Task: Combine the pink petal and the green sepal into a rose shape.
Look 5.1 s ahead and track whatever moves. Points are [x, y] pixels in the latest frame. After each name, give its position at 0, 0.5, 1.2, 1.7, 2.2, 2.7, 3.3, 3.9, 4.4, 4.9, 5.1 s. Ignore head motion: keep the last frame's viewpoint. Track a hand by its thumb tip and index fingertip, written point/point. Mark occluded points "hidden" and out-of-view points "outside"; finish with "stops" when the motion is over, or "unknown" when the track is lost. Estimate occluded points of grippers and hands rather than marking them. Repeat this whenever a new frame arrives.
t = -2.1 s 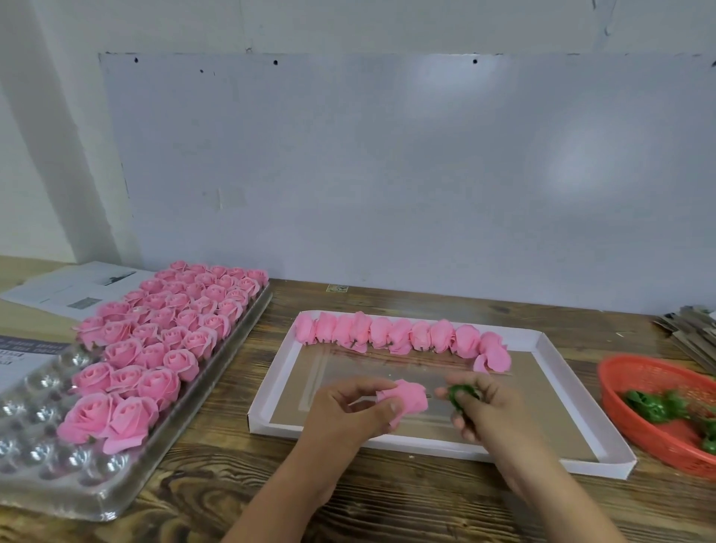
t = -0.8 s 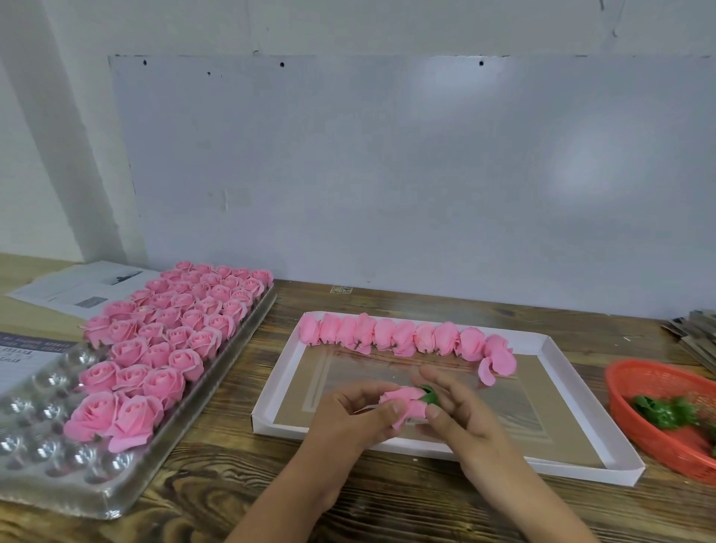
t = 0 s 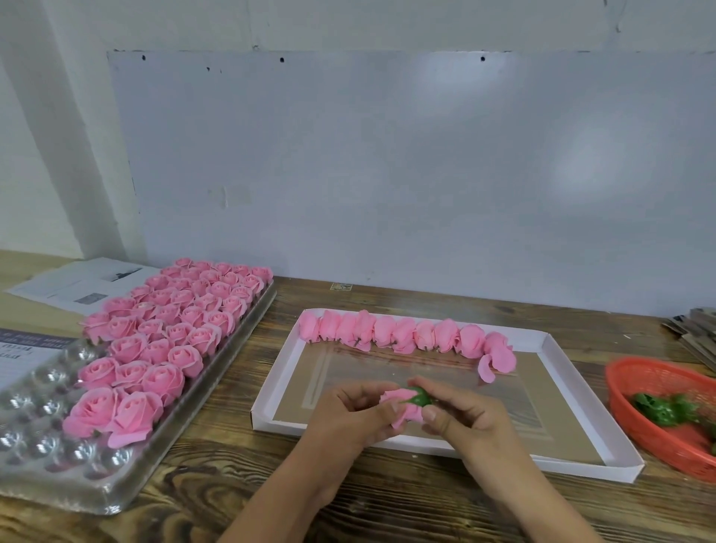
pink rose head: [402, 408] [403, 414] [396, 385] [416, 389] [408, 413] [414, 410] [411, 418] [404, 424] [401, 431] [426, 392] [420, 388]
green sepal: [420, 396] [421, 404] [421, 399] [425, 421] hidden hidden hidden hidden hidden hidden hidden
left hand: [410, 401]/[411, 389] [416, 413]/[415, 400] [425, 416]/[403, 359] [428, 422]/[407, 353] [414, 394]/[412, 373] [442, 455]/[426, 380] [444, 452]/[430, 382] [443, 444]/[439, 394] [430, 426]/[434, 421] [425, 418]/[414, 381] [419, 408]/[418, 383]
right hand: [419, 415]/[411, 384] [421, 419]/[413, 391] [416, 424]/[413, 391] [422, 422]/[404, 392] [396, 447]/[384, 411] [399, 444]/[392, 404] [393, 453]/[387, 418] [397, 444]/[389, 399] [390, 452]/[383, 420] [401, 425]/[408, 393] [401, 424]/[412, 391]

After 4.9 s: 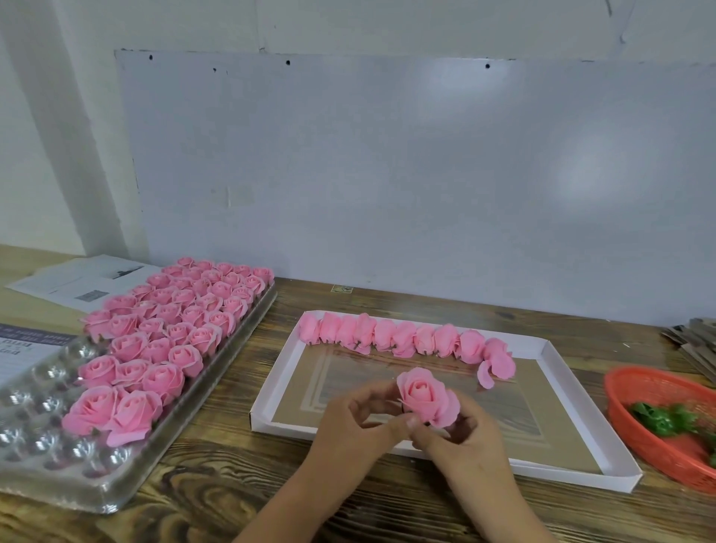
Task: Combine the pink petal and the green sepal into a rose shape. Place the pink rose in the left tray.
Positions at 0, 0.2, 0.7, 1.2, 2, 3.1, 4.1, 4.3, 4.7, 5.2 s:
pink rose head: [426, 397] [420, 393] [408, 391] [222, 347] [84, 342] [101, 344] stops
left hand: [424, 424]/[414, 386] [419, 413]/[418, 388] [424, 429]/[414, 387] [248, 381]/[244, 347] [101, 366]/[87, 356] [95, 364]/[102, 355] [85, 334]/[88, 306] [243, 339]/[254, 332] [365, 436]/[360, 437] [361, 450]/[357, 458]
right hand: [400, 430]/[407, 398] [400, 429]/[411, 396] [403, 434]/[410, 405] [421, 421]/[422, 388] [427, 429]/[419, 392] [429, 427]/[420, 394] [427, 423]/[419, 392] [426, 425]/[417, 395] [436, 414]/[425, 392] [451, 363]/[455, 367]

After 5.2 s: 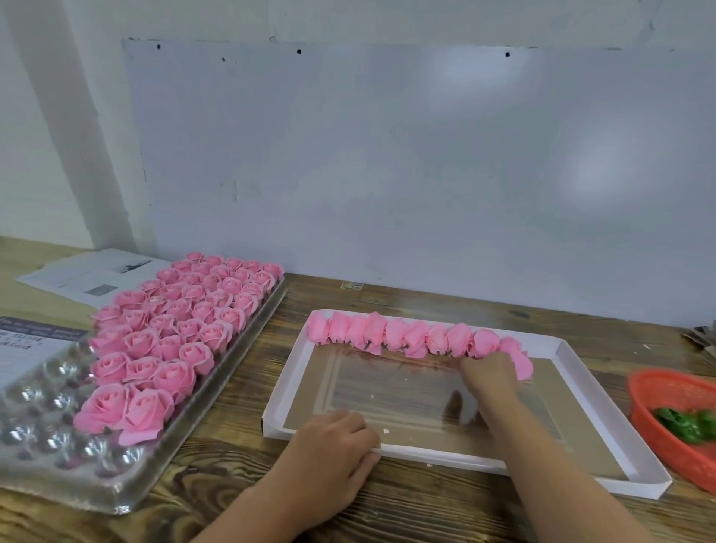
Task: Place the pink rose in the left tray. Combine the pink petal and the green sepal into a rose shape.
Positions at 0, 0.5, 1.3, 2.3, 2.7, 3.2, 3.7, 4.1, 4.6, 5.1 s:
pink rose head: [484, 343] [482, 338] [482, 338] [439, 364] [421, 375] [416, 373] [421, 390] [406, 382] [403, 383] [411, 386]
left hand: [377, 453]/[372, 461] [377, 458]/[371, 464] [378, 454]/[371, 461] [465, 377]/[465, 369] [447, 367]/[450, 392] [442, 356]/[457, 376] [464, 392]/[468, 392] [439, 363]/[452, 382] [435, 352]/[448, 379] [429, 355]/[444, 373]
right hand: [466, 363]/[471, 367] [472, 351]/[489, 358] [481, 351]/[484, 355] [433, 389]/[418, 372] [418, 394]/[395, 374] [426, 390]/[396, 379] [427, 403]/[399, 390] [410, 394]/[393, 399] [403, 401]/[388, 403] [413, 394]/[393, 396]

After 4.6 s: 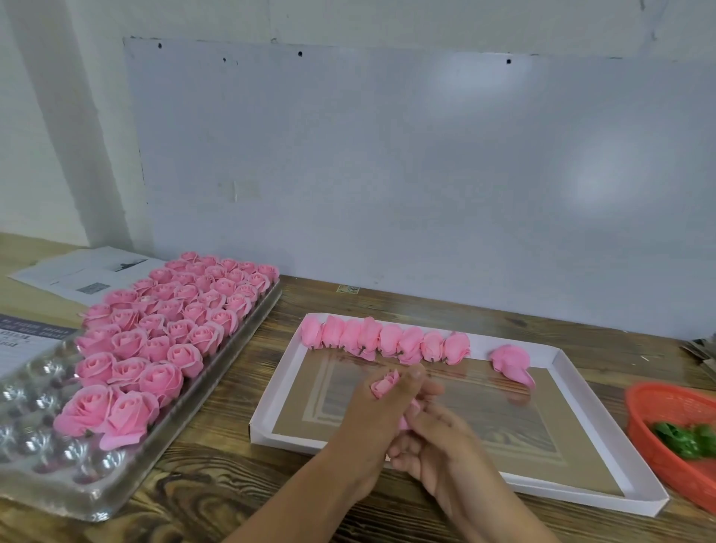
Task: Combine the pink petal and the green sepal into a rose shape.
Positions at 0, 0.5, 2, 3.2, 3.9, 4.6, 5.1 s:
pink rose head: [392, 392] [398, 395] [434, 409] [443, 406] [439, 401] stops
green sepal: hidden hidden hidden hidden [701, 383] [516, 389] [474, 390]
left hand: [427, 360]/[441, 388] [421, 363]/[437, 381] [451, 425]/[448, 384] [442, 412]/[442, 394] [438, 404]/[437, 387] [431, 393]/[430, 379] [436, 396]/[436, 381]
right hand: [393, 410]/[379, 411] [404, 403]/[384, 404] [442, 388]/[426, 389] [650, 434]/[657, 429] outside [514, 402]/[506, 371] [474, 404]/[469, 377]

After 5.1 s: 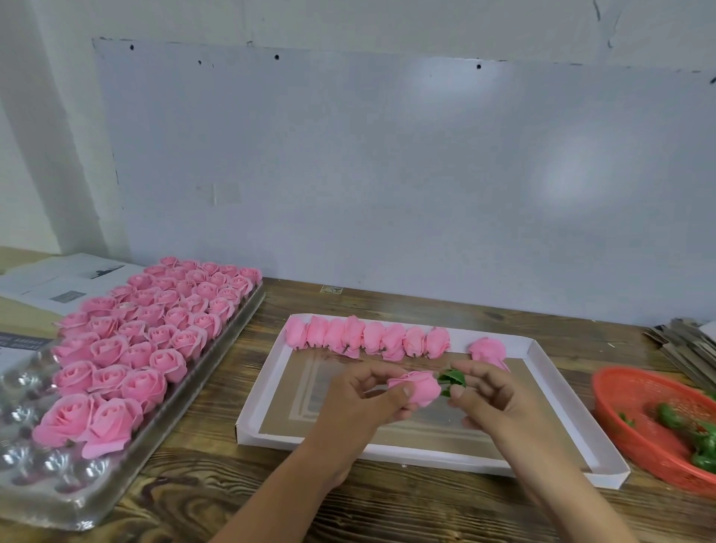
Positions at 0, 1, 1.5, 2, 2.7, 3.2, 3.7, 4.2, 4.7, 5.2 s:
pink rose head: [417, 389] [415, 389] [415, 390] [413, 393] [415, 389] [415, 397] [414, 399] [414, 403] [426, 387] [426, 407]
green sepal: [452, 381] [440, 384] [441, 384] [439, 388] [439, 385] [438, 396] [435, 402] [434, 406] [438, 411] hidden
left hand: [416, 387]/[416, 373] [418, 387]/[417, 373] [419, 388]/[418, 375] [415, 388]/[419, 379] [416, 388]/[418, 378] [421, 394]/[422, 384] [425, 398]/[427, 388] [428, 404]/[428, 391] [444, 422]/[416, 346] [446, 437]/[429, 359]
right hand: [452, 394]/[446, 368] [443, 398]/[433, 367] [448, 399]/[437, 372] [437, 408]/[433, 371] [440, 405]/[444, 380] [440, 418]/[441, 392] [434, 432]/[434, 400] [424, 425]/[433, 403] [420, 425]/[425, 393] [448, 426]/[422, 395]

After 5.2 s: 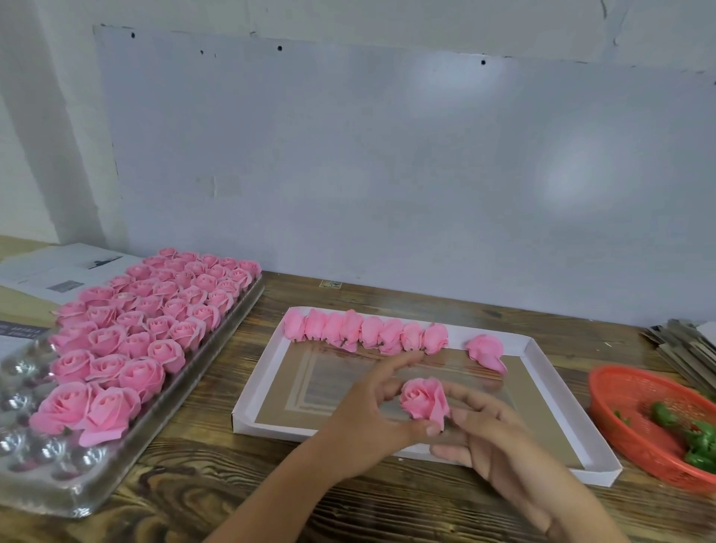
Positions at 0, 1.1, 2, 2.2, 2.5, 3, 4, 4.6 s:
pink rose head: [424, 401] [415, 428] [415, 428] [424, 419] [421, 430] [422, 425] [451, 397] [431, 391]
left hand: [444, 431]/[428, 354] [448, 419]/[458, 410] [455, 420]/[465, 412] [463, 440]/[461, 416] [441, 399]/[453, 397] [453, 428]/[457, 407] [462, 444]/[458, 390] [440, 397]/[441, 378]
right hand: [446, 420]/[420, 389] [408, 461]/[403, 428] [410, 451]/[396, 420] [413, 442]/[404, 419] [408, 450]/[403, 429] [411, 445]/[399, 416] [437, 428]/[425, 408] [424, 422]/[416, 403]

